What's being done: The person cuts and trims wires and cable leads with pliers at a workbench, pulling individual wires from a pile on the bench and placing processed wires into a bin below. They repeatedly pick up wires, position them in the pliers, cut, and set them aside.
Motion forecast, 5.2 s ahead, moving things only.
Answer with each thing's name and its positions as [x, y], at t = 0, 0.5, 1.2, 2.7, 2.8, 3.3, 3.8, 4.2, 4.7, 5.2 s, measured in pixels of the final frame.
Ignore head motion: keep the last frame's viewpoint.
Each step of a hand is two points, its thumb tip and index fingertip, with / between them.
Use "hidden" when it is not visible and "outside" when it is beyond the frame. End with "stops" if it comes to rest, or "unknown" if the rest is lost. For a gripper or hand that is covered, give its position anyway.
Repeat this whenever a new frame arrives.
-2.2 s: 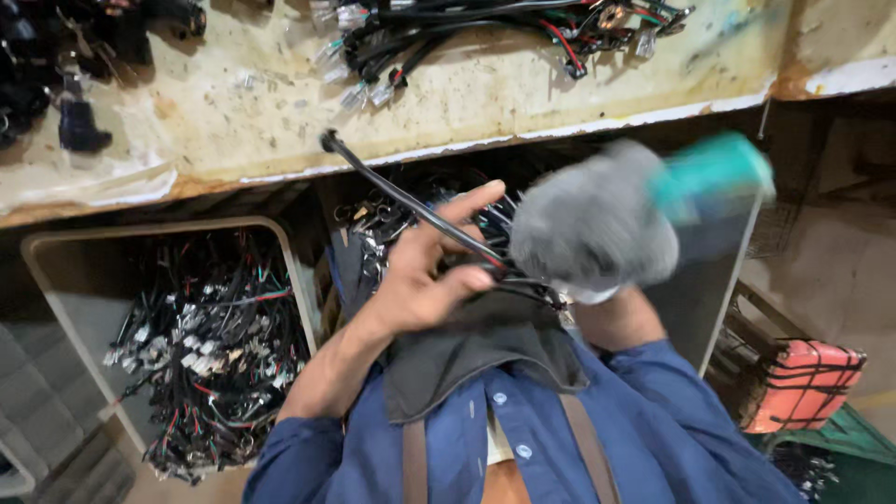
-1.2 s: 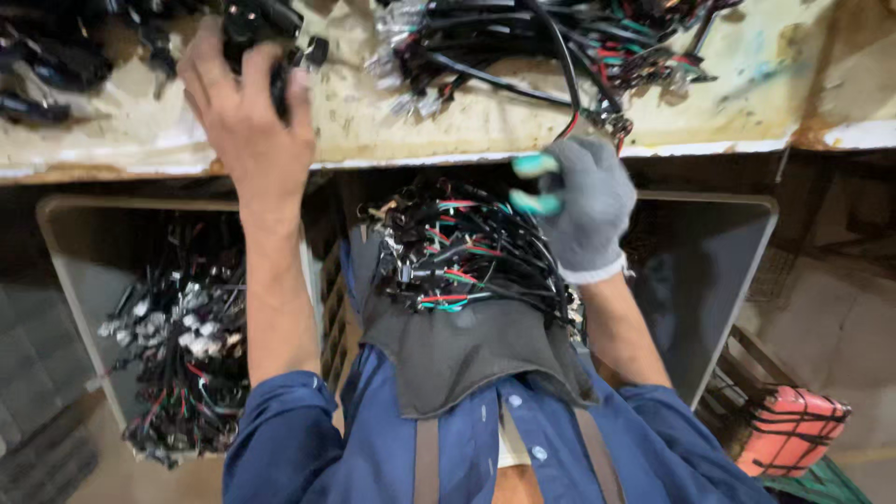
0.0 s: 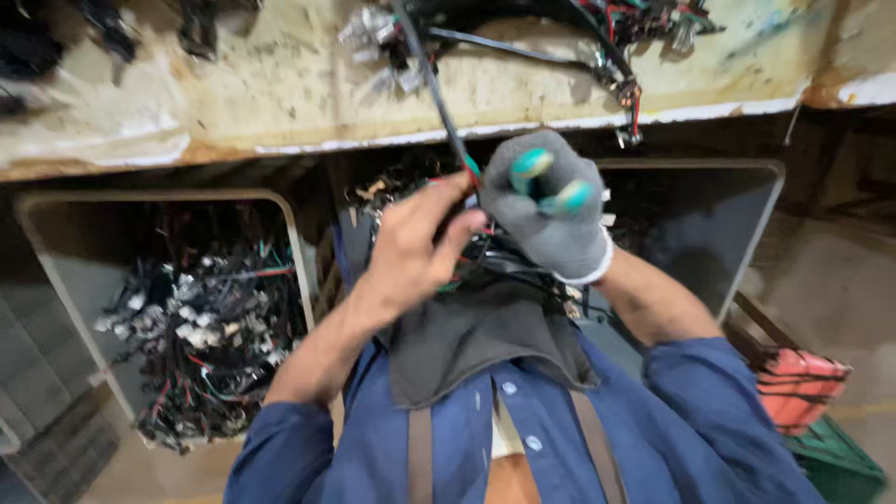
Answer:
teal-handled pliers: [549, 182] [638, 126] [654, 107] [700, 235] [532, 224] [683, 228] [768, 203] [606, 58] [534, 104] [525, 219]
black ignition switch: [459, 213] [499, 253] hidden hidden hidden hidden hidden hidden hidden hidden
black cable lead: [434, 91] [445, 131] hidden hidden hidden hidden hidden hidden hidden hidden
black ignition switch: hidden hidden [224, 12] [482, 215] [478, 216] [467, 233] [510, 255] hidden hidden hidden
black cable lead: hidden hidden [568, 2] [489, 77] [471, 75] [436, 100] [493, 140] [524, 285] hidden hidden
black ignition switch: hidden hidden hidden hidden hidden hidden hidden hidden [265, 64] [464, 203]
black cable lead: hidden hidden hidden hidden hidden hidden hidden outside outside [405, 106]
left hand: [479, 210]/[470, 172] [496, 273]/[504, 196] [238, 46]/outside [501, 216]/[509, 191] [500, 213]/[503, 185] [492, 242]/[496, 210] [532, 272]/[539, 178] [456, 274]/[461, 232] [288, 96]/[235, 51] [489, 215]/[490, 181]
right hand: [477, 194]/[493, 185] [518, 152]/[527, 140] [644, 100]/[672, 86] [566, 223]/[578, 229] [531, 220]/[541, 213] [548, 207]/[552, 204] [575, 214]/[581, 192] [603, 66]/[625, 35] [548, 102]/[565, 82] [491, 220]/[502, 197]

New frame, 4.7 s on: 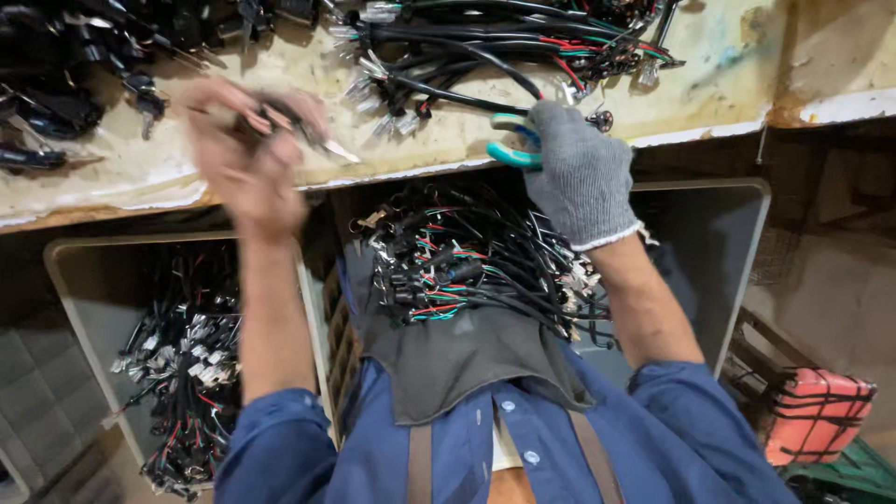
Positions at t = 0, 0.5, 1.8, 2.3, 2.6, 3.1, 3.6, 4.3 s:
teal-handled pliers: [518, 143] [515, 246] [717, 193] [599, 134] [559, 156] [567, 293] [687, 261] [534, 135]
black ignition switch: [273, 120] [458, 235] [498, 278] hidden hidden hidden hidden hidden
black cable lead: [469, 53] [399, 149] [486, 175] hidden hidden hidden hidden hidden
black cable lead: [469, 101] [469, 101] [469, 101] [493, 96] [483, 92] [477, 130] [422, 165] hidden
black ignition switch: hidden hidden hidden hidden hidden [463, 239] [476, 262] hidden
left hand: [293, 146]/[248, 111] [482, 245]/[481, 214] [514, 296]/[510, 182] unknown
right hand: [531, 140]/[544, 122] [483, 249]/[492, 227] [541, 196]/[543, 179] [620, 141]/[607, 117] [555, 160]/[565, 138] [509, 239]/[513, 239] [542, 226]/[548, 218] [554, 150]/[563, 130]

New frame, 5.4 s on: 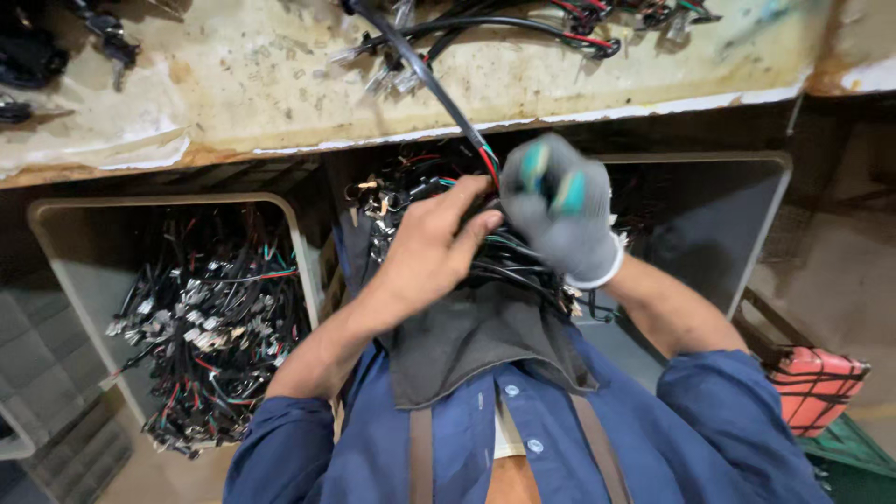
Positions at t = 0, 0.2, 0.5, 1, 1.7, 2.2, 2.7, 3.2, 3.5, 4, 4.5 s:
teal-handled pliers: [550, 179] [525, 215] [642, 107] [606, 75] [726, 198] [584, 75] [616, 65] [540, 187] [717, 223] [562, 22] [521, 113]
black ignition switch: [479, 210] [464, 199] [409, 190] [444, 185] [459, 223] [445, 239] hidden hidden hidden hidden hidden
black cable lead: hidden hidden outside [461, 11] [363, 157] [562, 289] hidden hidden hidden hidden hidden
black cable lead: hidden hidden hidden hidden [484, 28] [477, 24] outside [419, 78] [379, 187] [538, 243] hidden
black ignition switch: hidden hidden hidden hidden hidden hidden hidden [456, 206] [463, 231] [436, 235] hidden
left hand: [492, 211]/[500, 185] [474, 201]/[482, 182] [416, 175]/[433, 172] [440, 191]/[456, 179] [470, 231]/[472, 201] [425, 240]/[459, 186] outside [475, 208]/[472, 165] [471, 236]/[473, 203] [435, 281]/[437, 242] [199, 7]/outside
right hand: [493, 216]/[499, 203] [518, 180]/[515, 174] [620, 82]/[620, 73] [574, 72]/[578, 66] [548, 196]/[549, 184] [589, 82]/[593, 62] [603, 75]/[606, 28] [488, 202]/[494, 188] [538, 188]/[542, 177] [593, 4]/outside [532, 116]/[550, 85]

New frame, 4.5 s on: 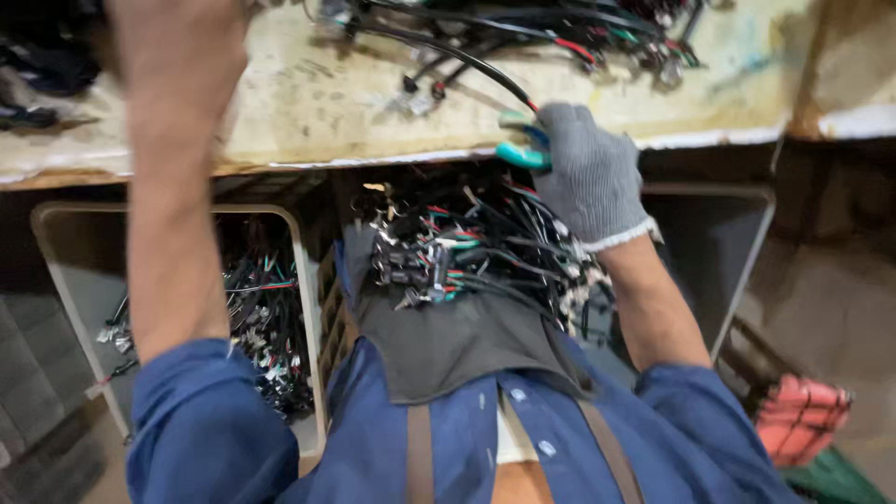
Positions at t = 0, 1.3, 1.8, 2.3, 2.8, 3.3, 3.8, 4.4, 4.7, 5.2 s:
teal-handled pliers: [525, 143] [586, 66] [538, 123] [569, 121] [611, 165] [621, 239] [760, 262] [591, 108] [579, 135] [558, 151]
black cable lead: [455, 53] [521, 255] hidden hidden hidden hidden hidden hidden hidden hidden
black cable lead: hidden hidden [462, 64] [459, 82] [507, 73] [404, 125] [383, 196] [549, 326] hidden hidden
black ignition switch: hidden hidden hidden [334, 26] [472, 218] [459, 227] [460, 242] [448, 277] hidden hidden
black cable lead: hidden hidden hidden hidden hidden hidden hidden hidden [585, 51] [549, 58]
left hand: [231, 33]/[228, 4] [426, 271]/[474, 205] unknown
right hand: [535, 147]/[553, 119] [578, 67]/[586, 52] [536, 129]/[569, 107] [549, 126]/[576, 107] [539, 195]/[544, 189] [549, 219]/[539, 214] [547, 230]/[562, 210] [606, 103]/[616, 65] [556, 132]/[594, 98] [564, 142]/[570, 130]

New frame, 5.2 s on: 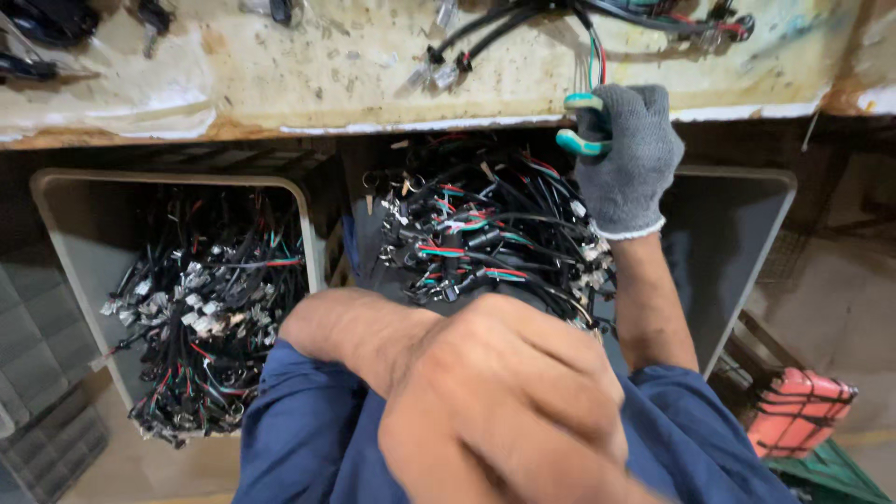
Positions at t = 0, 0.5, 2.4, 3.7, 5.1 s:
teal-handled pliers: [584, 123] [594, 81] [620, 123] [627, 189] [587, 128]
black cable lead: [581, 21] outside hidden hidden hidden
black cable lead: hidden hidden outside [409, 151] hidden
left hand: [541, 475]/[519, 461] outside unknown
right hand: [590, 113]/[599, 100] [598, 91]/[626, 67] [638, 100]/[642, 82] [547, 182]/[556, 162] [626, 109]/[628, 64]

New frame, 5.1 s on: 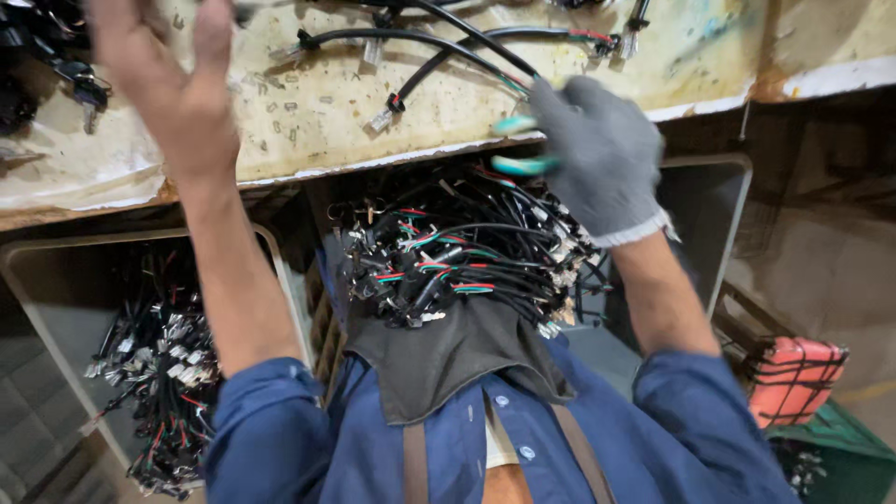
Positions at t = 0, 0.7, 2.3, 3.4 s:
teal-handled pliers: [525, 146] [533, 86] [525, 136] [527, 193]
black cable lead: [413, 36] [419, 72] hidden hidden
black cable lead: hidden hidden [459, 40] [380, 115]
right hand: [560, 123]/[551, 83] [494, 111]/[508, 83] [526, 136]/[538, 115] [483, 219]/[492, 204]

